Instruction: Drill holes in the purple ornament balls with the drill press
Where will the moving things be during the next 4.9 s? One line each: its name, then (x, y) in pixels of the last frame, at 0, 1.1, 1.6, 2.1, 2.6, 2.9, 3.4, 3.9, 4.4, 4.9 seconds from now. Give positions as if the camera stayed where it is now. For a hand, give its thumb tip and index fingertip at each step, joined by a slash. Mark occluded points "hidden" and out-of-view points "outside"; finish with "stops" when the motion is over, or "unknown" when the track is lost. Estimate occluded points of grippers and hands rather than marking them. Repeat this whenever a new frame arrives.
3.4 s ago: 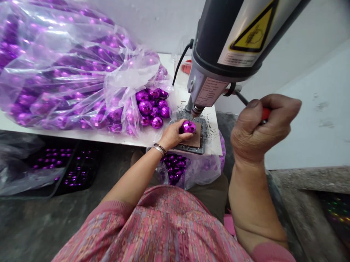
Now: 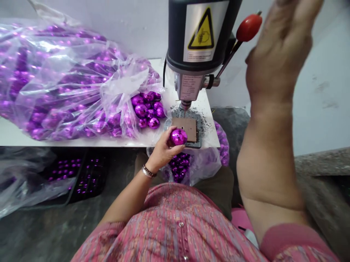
purple ornament ball: (178, 138) (187, 146) (183, 144) (176, 143) (169, 144) (167, 145) (172, 142) (166, 137) (167, 126) (167, 122)
left hand: (183, 145)/(178, 128) (188, 155)/(186, 137) (187, 152)/(182, 135) (180, 150)/(173, 135) (174, 151)/(168, 137) (173, 151)/(166, 137) (175, 148)/(169, 133) (171, 142)/(161, 128) (167, 133)/(164, 118) (168, 132)/(161, 117)
right hand: outside/(260, 14) (189, 142)/(186, 138) (200, 124)/(196, 129) (240, 39)/(236, 40) (230, 37)/(229, 52) (228, 39)/(233, 50) (223, 87)/(215, 98) (180, 114)/(176, 110) (181, 114)/(177, 110) (178, 116)/(177, 108)

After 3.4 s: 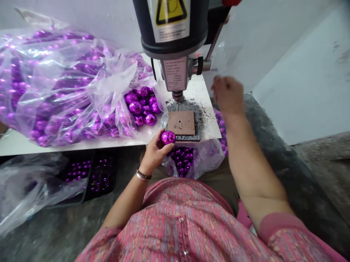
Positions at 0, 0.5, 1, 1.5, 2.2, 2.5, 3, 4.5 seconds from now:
purple ornament ball: (168, 138) (161, 133) (162, 122) (161, 118) hidden hidden hidden (152, 128)
left hand: (173, 143)/(166, 129) (168, 137)/(157, 124) (164, 129)/(159, 113) (165, 128)/(156, 113) (178, 104)/(179, 100) (178, 104)/(179, 100) (178, 104)/(179, 99) (181, 103)/(182, 103)
right hand: (216, 71)/(211, 85) (174, 108)/(171, 104) (176, 107)/(172, 104) (173, 110)/(171, 101) (174, 108)/(172, 103) (175, 109)/(172, 104) (176, 109)/(173, 106) (176, 108)/(174, 109)

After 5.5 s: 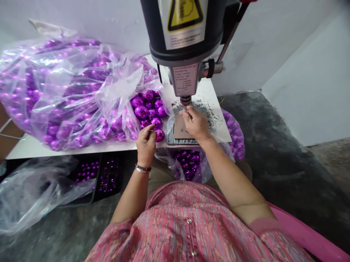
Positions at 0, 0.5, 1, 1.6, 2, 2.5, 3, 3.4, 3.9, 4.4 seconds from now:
purple ornament ball: (159, 135) (159, 135) (159, 135) (159, 135) (159, 135) (164, 141) (182, 140) (180, 130) (181, 119) (185, 119)
left hand: (155, 131)/(154, 126) (172, 118)/(173, 111) (189, 109)/(187, 108) (184, 112)/(184, 106) (153, 136)/(151, 129) (171, 147)/(167, 132) (186, 149)/(180, 129) (186, 135)/(178, 123) (186, 120)/(183, 118) (189, 124)/(184, 115)
right hand: (181, 113)/(179, 105) (181, 114)/(180, 106) (182, 114)/(183, 115) (181, 115)/(181, 111) (178, 133)/(178, 133) (170, 147)/(163, 133) (181, 148)/(181, 129) (192, 141)/(195, 124) (219, 130)/(216, 128) (222, 131)/(218, 129)

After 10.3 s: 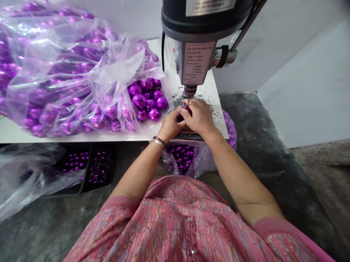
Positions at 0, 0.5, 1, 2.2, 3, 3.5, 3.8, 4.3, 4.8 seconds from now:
right hand: (180, 107)/(182, 102) (181, 102)/(182, 101) (183, 103)/(181, 99) (186, 109)/(186, 106) (181, 101)/(180, 102) (181, 100)/(185, 101) (182, 100)/(187, 104) (184, 100)/(184, 103) (202, 98)/(202, 94)

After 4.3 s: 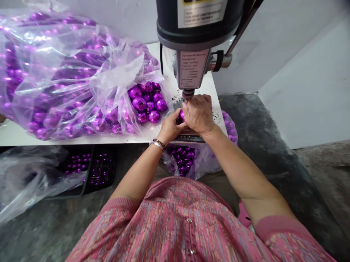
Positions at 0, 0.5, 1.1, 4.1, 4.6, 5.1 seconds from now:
drill press lever with red knob: (250, 15) (250, 15) (250, 15) (250, 15) (250, 15) outside
right hand: (183, 103)/(183, 105) (201, 100)/(201, 96) outside unknown

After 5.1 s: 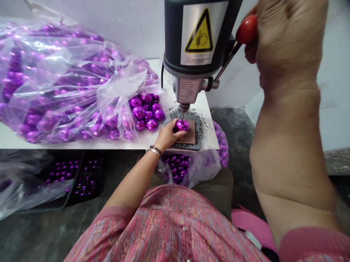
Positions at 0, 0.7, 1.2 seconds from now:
drill press lever with red knob: (248, 29) (249, 26) (257, 52)

